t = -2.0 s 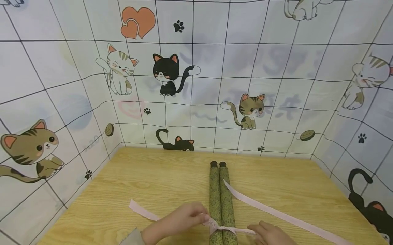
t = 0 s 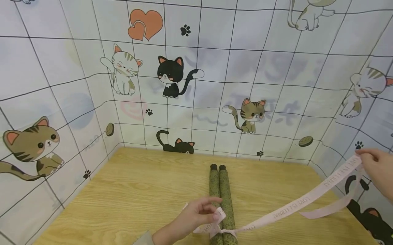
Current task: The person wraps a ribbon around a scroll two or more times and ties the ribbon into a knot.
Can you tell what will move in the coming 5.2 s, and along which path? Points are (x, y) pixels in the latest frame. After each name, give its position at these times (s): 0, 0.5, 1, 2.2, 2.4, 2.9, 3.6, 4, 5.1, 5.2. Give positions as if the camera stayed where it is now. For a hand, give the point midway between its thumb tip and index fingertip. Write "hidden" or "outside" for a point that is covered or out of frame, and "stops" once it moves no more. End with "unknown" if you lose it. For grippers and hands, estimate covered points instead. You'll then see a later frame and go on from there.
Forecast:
pink ribbon: (270, 218) (268, 219) (249, 214) (219, 228) (216, 224) stops
left hand: (223, 210) (224, 218) (225, 220) (225, 219) (221, 213) (220, 212) (183, 229) (184, 208) unknown
right hand: (364, 152) (297, 135) (244, 129) (199, 167) (209, 183) (224, 212) (231, 211) (231, 204) (231, 209) (229, 209)

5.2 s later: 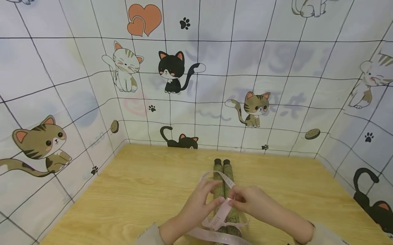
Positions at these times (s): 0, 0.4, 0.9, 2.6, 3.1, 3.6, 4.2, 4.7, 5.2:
left hand: (229, 195) (232, 203) (227, 205) (221, 202) (220, 201) (223, 202) (220, 202) (217, 202) (215, 198)

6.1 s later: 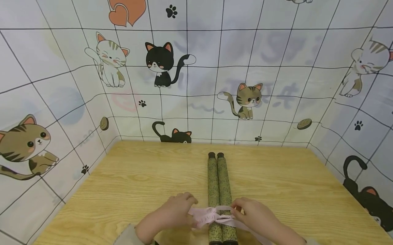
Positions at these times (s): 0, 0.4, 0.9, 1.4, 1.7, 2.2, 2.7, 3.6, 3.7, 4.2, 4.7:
pink ribbon: (215, 216) (234, 221) (234, 222) (233, 219) (232, 216) (230, 214) stops
left hand: (204, 218) (233, 221) (234, 219) (234, 214) (233, 210) (232, 206) (228, 208) (226, 209) (225, 210) stops
right hand: (232, 213) (232, 212) (233, 212) (231, 211) (231, 209) (232, 212) (230, 211) (229, 209) (229, 207) (233, 199) (238, 205)

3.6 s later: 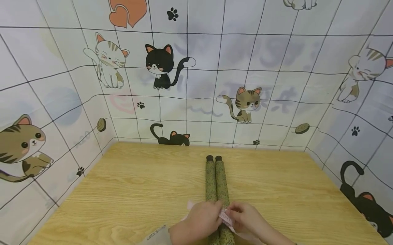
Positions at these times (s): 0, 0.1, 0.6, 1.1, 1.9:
right hand: (227, 214) (228, 211) (231, 203) (237, 209) (247, 197)

